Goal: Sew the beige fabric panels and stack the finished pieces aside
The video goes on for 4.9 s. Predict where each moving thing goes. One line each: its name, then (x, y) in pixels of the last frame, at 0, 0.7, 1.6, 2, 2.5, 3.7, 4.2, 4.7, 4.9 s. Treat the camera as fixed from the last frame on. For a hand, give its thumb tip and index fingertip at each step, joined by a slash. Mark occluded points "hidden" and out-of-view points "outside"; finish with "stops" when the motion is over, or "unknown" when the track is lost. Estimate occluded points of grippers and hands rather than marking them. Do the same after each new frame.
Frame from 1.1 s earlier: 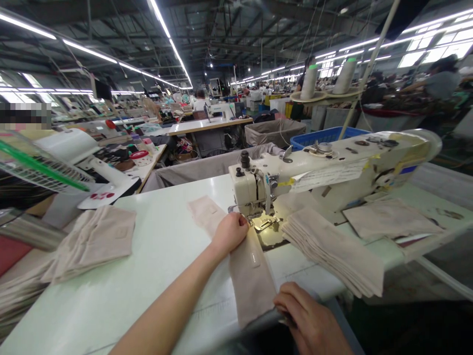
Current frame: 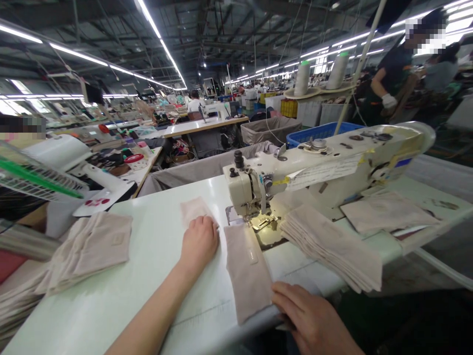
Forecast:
beige fabric panel: (197, 214) (188, 223) stops
beige fabric panel: (248, 270) (243, 261) (237, 238) (236, 229) (232, 218) (220, 213) (203, 215) stops
beige fabric panel: (335, 241) (335, 241) (335, 241) (330, 240) (329, 235) (262, 297) (255, 295) (252, 282) (249, 274)
small dark thread snips: (285, 320) (282, 304) (343, 228) (343, 226) (367, 231) (301, 298) (290, 287) (288, 311) (287, 321)
left hand: (214, 224)/(213, 226) (266, 314)/(275, 293) (254, 275)/(265, 263) (251, 261)/(260, 253) (249, 247)/(256, 242) (242, 235)/(248, 225) (248, 244)/(249, 252) (241, 231)/(245, 236) (241, 228)/(243, 233)
right hand: (296, 317)/(270, 302) (295, 307)/(266, 287) (332, 223)/(333, 225) (334, 221)/(333, 227) (346, 226)/(348, 229) (286, 291)/(284, 292) (276, 282)/(274, 285) unknown

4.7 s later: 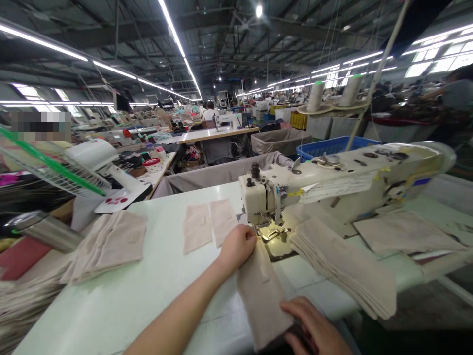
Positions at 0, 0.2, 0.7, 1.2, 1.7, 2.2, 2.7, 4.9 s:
beige fabric panel: (262, 292) (259, 284) (259, 283) (257, 280) (255, 272) (253, 267) (250, 254) (235, 218)
beige fabric panel: (346, 259) (346, 259) (346, 259) (346, 259) (346, 259) (346, 259) (346, 259) (278, 305)
small dark thread snips: (298, 328) (297, 339) (295, 337) (291, 333) (289, 332) (289, 323) (289, 298) (326, 320)
left hand: (251, 239)/(254, 244) (250, 236)/(253, 242) (252, 233)/(252, 239) (249, 229)/(249, 234) (271, 314)/(276, 310) (272, 323)/(284, 307) (268, 302)/(279, 288) (253, 245)/(259, 236)

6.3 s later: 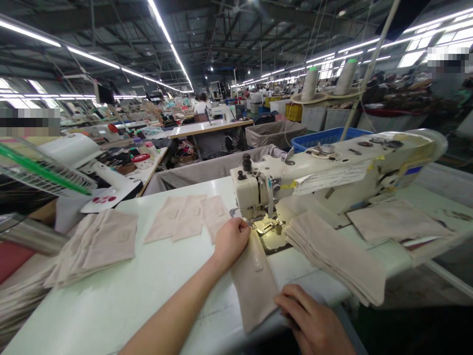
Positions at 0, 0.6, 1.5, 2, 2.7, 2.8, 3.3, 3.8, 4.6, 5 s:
beige fabric panel: (253, 277) (253, 278) (250, 267) (248, 262) (243, 244) (242, 241) (239, 231) (236, 221) (230, 214) (228, 213)
beige fabric panel: (338, 250) (338, 250) (338, 250) (338, 250) (338, 250) (338, 250) (332, 251) (333, 251) (338, 256) (289, 328)
small dark thread snips: (290, 319) (288, 319) (284, 318) (282, 309) (347, 236) (347, 239) (348, 239) (348, 237) (405, 259) (356, 332)
left hand: (245, 230)/(246, 234) (244, 229)/(245, 234) (256, 305)/(265, 295) (264, 317)/(277, 305) (260, 290)/(271, 276) (258, 283)/(269, 271) (253, 265)/(263, 255) (251, 250)/(258, 244) (249, 240)/(255, 233) (247, 241)/(252, 232)
right hand: (300, 321)/(274, 308) (303, 325)/(275, 308) (299, 322)/(271, 295) (295, 309)/(267, 289) (350, 243)/(341, 233) (348, 239)/(341, 237) (337, 235)/(338, 239) (338, 234)/(338, 239) (366, 248)/(354, 246) (321, 335)/(341, 349)

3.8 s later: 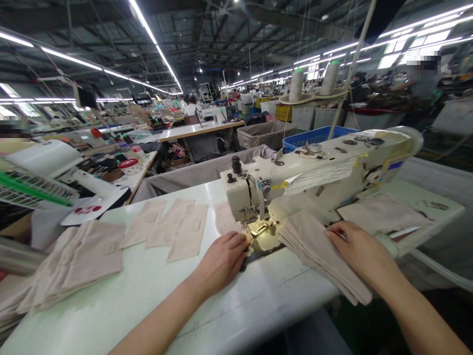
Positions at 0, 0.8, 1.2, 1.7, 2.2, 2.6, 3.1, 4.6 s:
beige fabric panel: (229, 225) (223, 218) (221, 217) (220, 216) (220, 216) (220, 216) (220, 216) (212, 215)
beige fabric panel: (325, 248) (328, 257) (278, 343) (263, 324) (258, 302) (256, 292) (248, 283) (247, 277)
small dark thread snips: (339, 234) (391, 252) (348, 331) (311, 322) (308, 310) (304, 319) (286, 324) (283, 325)
left hand: (246, 253)/(253, 247) (243, 243)/(250, 236) (242, 244)/(246, 235) (251, 246)/(250, 261) (242, 237)/(246, 241) (242, 238)/(243, 243) (239, 231)/(241, 237) (230, 231)/(232, 238)
right hand: (330, 231)/(330, 236) (355, 245)/(344, 242) (315, 338)/(335, 348) (283, 328)/(304, 337) (288, 299)/(284, 299) (286, 313)/(289, 322) (301, 328)/(276, 321) (298, 319)/(273, 310)

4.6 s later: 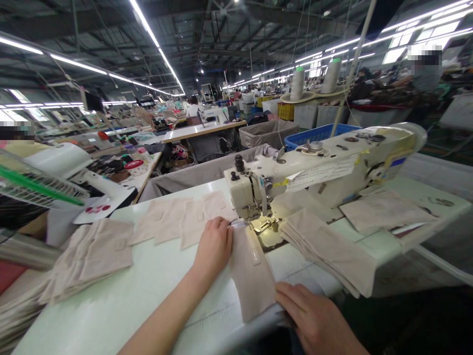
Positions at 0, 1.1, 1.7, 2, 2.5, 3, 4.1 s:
beige fabric panel: (251, 270) (244, 252) (239, 236) (237, 230) (233, 220) (229, 212) (223, 219)
small dark thread snips: (287, 317) (285, 284) (340, 237) (340, 236) (343, 235) (344, 233) (288, 271)
left hand: (233, 227)/(236, 234) (265, 295)/(272, 282) (258, 271)/(265, 262) (254, 261)/(262, 255) (251, 248)/(257, 244) (248, 236)/(253, 233) (244, 249)/(245, 247)
right hand: (301, 311)/(276, 303) (302, 285)/(275, 270) (336, 236)/(332, 232) (334, 233)/(332, 232) (337, 231)/(334, 229) (340, 232)/(336, 225) (277, 270)/(278, 262)

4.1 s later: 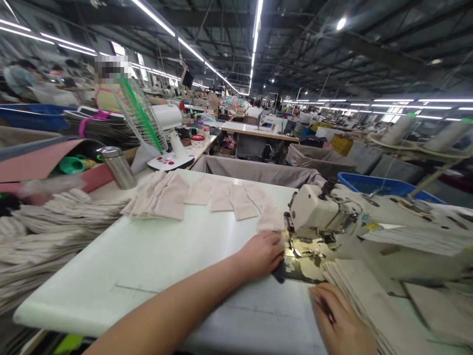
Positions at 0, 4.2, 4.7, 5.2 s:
beige fabric panel: (258, 196) (205, 170) (195, 192) (195, 192)
beige fabric panel: (271, 220) (222, 196) (226, 197) (255, 231)
left hand: (283, 259)/(282, 257) (201, 163)/(200, 154) (218, 193)/(215, 191) (249, 219)/(242, 223)

